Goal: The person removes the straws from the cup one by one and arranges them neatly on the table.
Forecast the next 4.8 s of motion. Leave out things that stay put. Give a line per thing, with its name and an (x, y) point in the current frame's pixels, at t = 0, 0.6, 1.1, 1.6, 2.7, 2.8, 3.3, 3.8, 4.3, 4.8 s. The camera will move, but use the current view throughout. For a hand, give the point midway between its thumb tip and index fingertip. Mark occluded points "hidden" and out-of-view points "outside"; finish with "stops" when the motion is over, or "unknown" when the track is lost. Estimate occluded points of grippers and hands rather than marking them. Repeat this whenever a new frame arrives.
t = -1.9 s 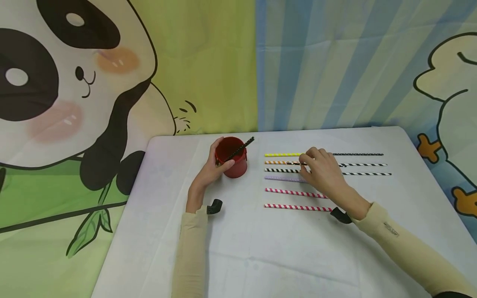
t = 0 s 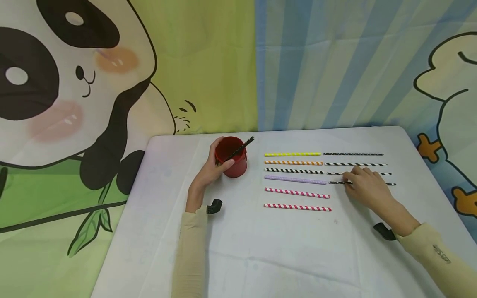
right hand: (345, 184) (346, 184) (343, 180) (328, 176) (276, 165) (273, 163) (258, 156) (249, 151) (243, 149) (243, 147)

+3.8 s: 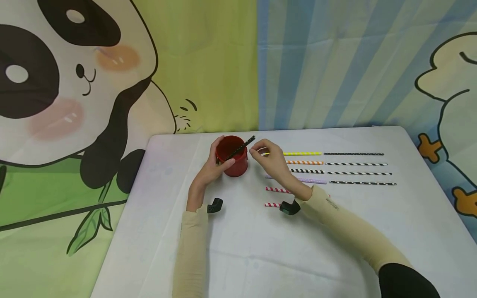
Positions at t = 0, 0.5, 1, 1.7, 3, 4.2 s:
plain black straw: (238, 151) (238, 151) (238, 150) (239, 149) (277, 138) (296, 146)
right hand: (250, 151) (244, 148) (244, 146) (246, 144) (286, 135) (298, 139)

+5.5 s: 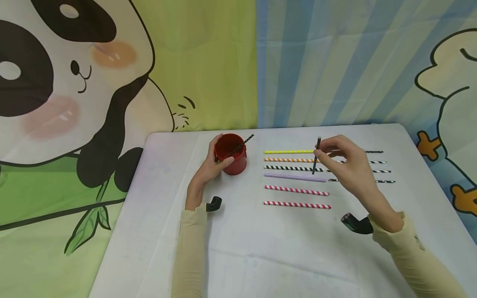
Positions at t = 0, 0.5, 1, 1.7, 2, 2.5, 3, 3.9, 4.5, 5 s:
plain black straw: (316, 156) (328, 161) (355, 174) (367, 192) stops
right hand: (316, 152) (325, 161) (337, 177) (348, 194) (348, 194) (347, 197) (348, 197) (350, 197) (348, 198) (345, 195)

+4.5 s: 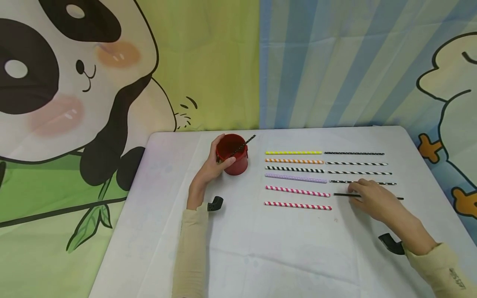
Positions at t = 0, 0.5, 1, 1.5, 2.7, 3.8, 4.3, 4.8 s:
right hand: (349, 199) (346, 196) (333, 189) (317, 180) (263, 156) (247, 145) stops

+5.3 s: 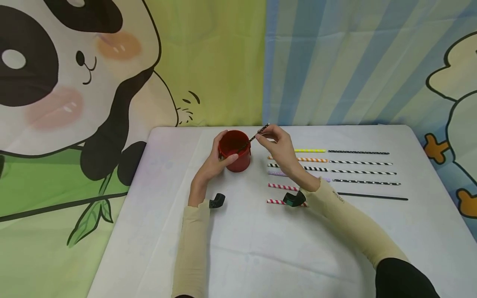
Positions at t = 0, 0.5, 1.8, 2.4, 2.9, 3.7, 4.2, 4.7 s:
black speckled straw: (250, 141) (264, 135) (304, 144) (308, 152) (318, 163) (343, 179) (366, 190) (376, 204)
right hand: (256, 135) (271, 132) (295, 138) (294, 154) (301, 165) (327, 181) (347, 193) (356, 206)

